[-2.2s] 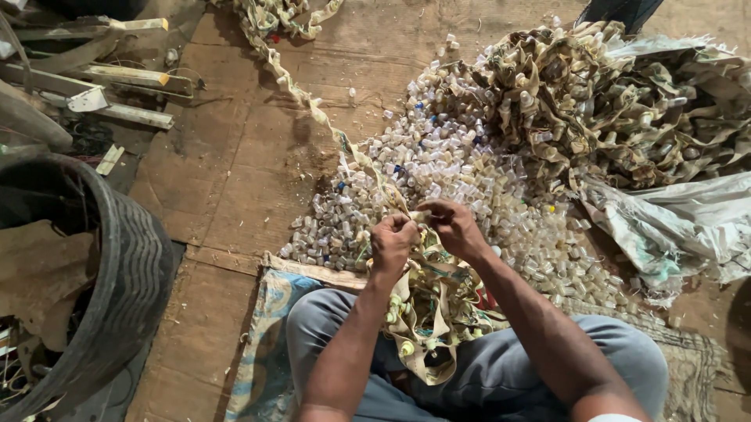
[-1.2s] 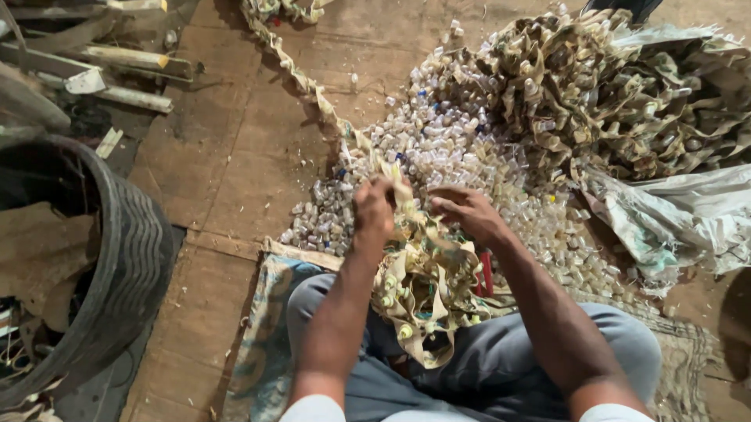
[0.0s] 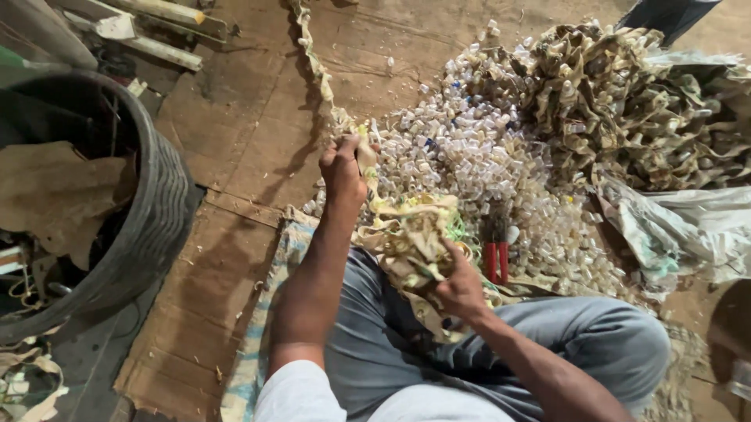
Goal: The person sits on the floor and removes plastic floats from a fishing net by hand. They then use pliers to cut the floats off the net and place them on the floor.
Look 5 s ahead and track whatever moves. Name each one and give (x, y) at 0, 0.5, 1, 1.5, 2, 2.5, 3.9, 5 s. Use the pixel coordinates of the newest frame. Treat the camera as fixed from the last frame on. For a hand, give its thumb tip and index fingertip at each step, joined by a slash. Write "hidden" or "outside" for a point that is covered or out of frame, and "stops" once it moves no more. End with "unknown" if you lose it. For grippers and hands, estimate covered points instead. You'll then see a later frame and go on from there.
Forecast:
long beige fabric strip with yellow fittings and green wires: (411, 240) (401, 69) (423, 184) (391, 139) (420, 188) (445, 126) (408, 178) (406, 182)
left hand: (354, 136)/(355, 136) (326, 13)/(316, 5) (414, 261)/(410, 251) (393, 27)/(386, 29) (422, 243)/(422, 245) (481, 250)/(465, 208) (438, 212)/(445, 217) (444, 212)/(444, 214)
right hand: (437, 283)/(442, 238) (431, 20)/outside (463, 249)/(469, 233) (439, 276)/(447, 258) (468, 222)/(467, 219) (534, 177)/(538, 142) (471, 224)/(471, 206) (485, 227)/(506, 219)

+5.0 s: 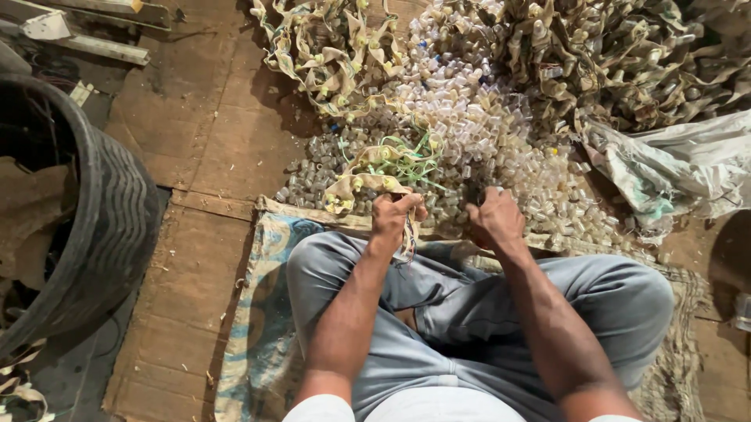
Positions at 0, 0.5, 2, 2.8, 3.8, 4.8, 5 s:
red-handled pliers: (475, 199) (483, 207) (428, 213) (433, 216) (445, 213) (465, 186) (468, 188)
left hand: (418, 196)/(418, 197) (408, 186)/(408, 185) (397, 171)/(391, 173) (400, 178)/(400, 179) (405, 184)/(399, 194) (429, 203)/(419, 200) (410, 210)/(423, 208)
right hand: (463, 207)/(483, 197) (473, 211)/(484, 216) (430, 240)/(431, 234) (425, 233)/(432, 236) (441, 222)/(445, 224) (444, 199)/(453, 194) (449, 198)/(459, 194)

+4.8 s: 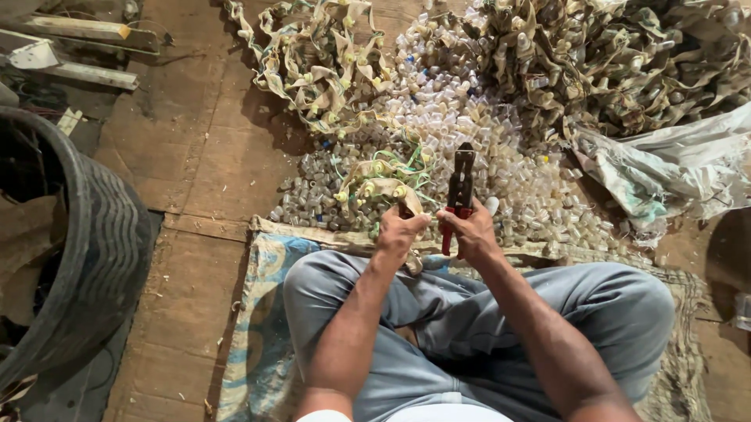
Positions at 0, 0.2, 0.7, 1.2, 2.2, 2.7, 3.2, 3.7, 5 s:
red-handled pliers: (460, 199) (464, 201) (448, 226) (440, 234) (445, 237) (448, 230) (454, 207) (460, 209) (435, 232)
left hand: (425, 217)/(415, 214) (406, 224)/(419, 222) (410, 204)/(404, 199) (402, 197)/(398, 198) (399, 198)/(395, 209) (403, 214)/(399, 207) (420, 229)/(418, 227) (429, 215)/(426, 212) (388, 196)/(383, 190)
right hand: (440, 212)/(449, 208) (445, 211)/(455, 207) (443, 227)/(443, 234) (448, 253)/(437, 234) (435, 239)/(442, 255) (442, 234)/(444, 243) (437, 216)/(443, 214) (444, 215)/(440, 216) (439, 260)/(440, 260)

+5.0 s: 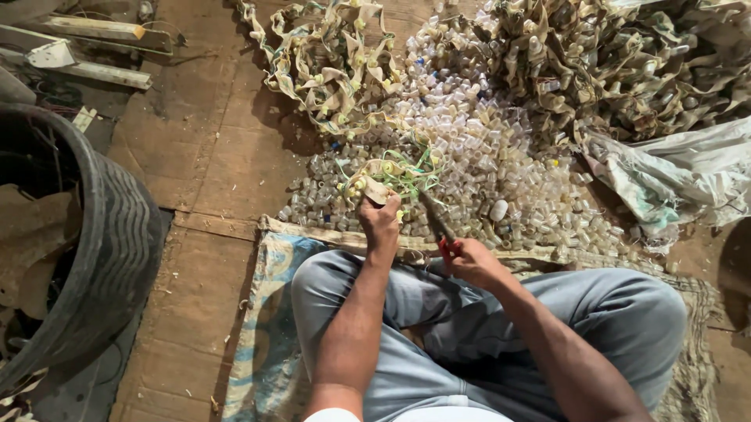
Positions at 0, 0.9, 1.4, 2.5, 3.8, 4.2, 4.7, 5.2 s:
long beige fabric strip with yellow fittings and green wires: (375, 183) (377, 180) (376, 180) (380, 180) (381, 178) (379, 181) (384, 177) (396, 182)
red-handled pliers: (442, 234) (433, 236) (440, 237) (448, 247) (438, 242) (434, 237) (451, 238) (462, 199)
left hand: (396, 197)/(390, 191) (401, 197)/(398, 191) (403, 202)/(396, 198) (409, 207)/(409, 204) (410, 202)/(407, 196) (409, 198)/(402, 192) (408, 211)/(409, 199) (432, 228)/(433, 227)
right hand: (445, 262)/(447, 262) (446, 264)/(450, 264) (453, 259)/(449, 250) (462, 273)/(460, 270) (445, 267)/(443, 262) (427, 251)/(444, 269) (443, 244)/(448, 255) (438, 218)/(454, 208)

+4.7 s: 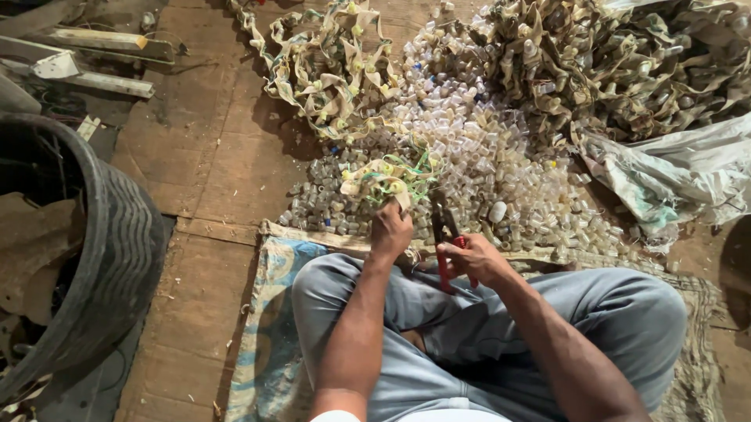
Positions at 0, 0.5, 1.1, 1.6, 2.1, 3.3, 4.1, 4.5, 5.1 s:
long beige fabric strip with yellow fittings and green wires: (381, 181) (393, 185) (390, 186) (392, 191) (390, 188) (369, 171) (376, 169) stops
red-handled pliers: (448, 239) (458, 201) (465, 203) (462, 199) (465, 178) (428, 218) (435, 223) (433, 220) (428, 220)
left hand: (405, 213)/(407, 201) (430, 230)/(430, 229) (428, 214)/(424, 212) (437, 207)/(442, 205) (431, 199)/(429, 196) (402, 177)/(392, 167) (408, 184)/(410, 177) stops
right hand: (441, 245)/(446, 256) (435, 219)/(451, 210) (445, 212)/(448, 217) (447, 203)/(446, 211) (446, 186)/(456, 180) (429, 231)/(427, 231) (433, 237)/(430, 232) (435, 233)/(430, 222) (431, 232)/(427, 224)

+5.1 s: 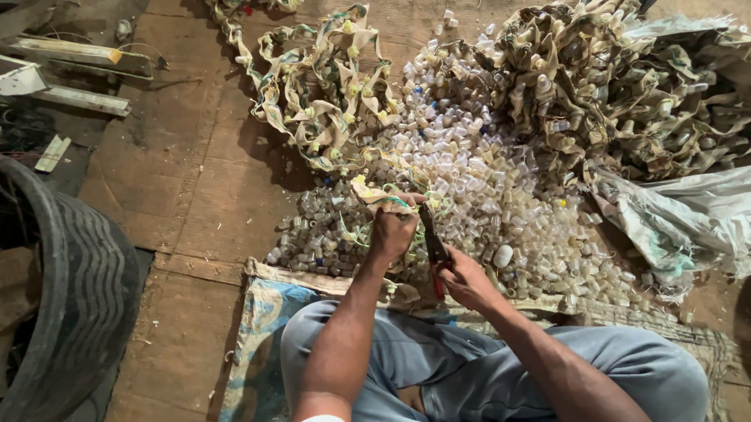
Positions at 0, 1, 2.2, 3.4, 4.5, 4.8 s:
long beige fabric strip with yellow fittings and green wires: (381, 197) (378, 200) (408, 197) (408, 201) (394, 191) (393, 192)
red-handled pliers: (437, 253) (454, 250) (474, 225) (473, 218) (456, 249) (475, 225)
left hand: (415, 214)/(416, 207) (391, 205)/(388, 194) (447, 231)/(443, 212) (433, 232)/(442, 216) (427, 220)/(425, 201) (424, 219)/(424, 202)
right hand: (441, 268)/(435, 257) (436, 253)/(443, 274) (460, 224)/(458, 229) (450, 230)/(458, 215) (451, 245)/(451, 241) (478, 227)/(472, 220)

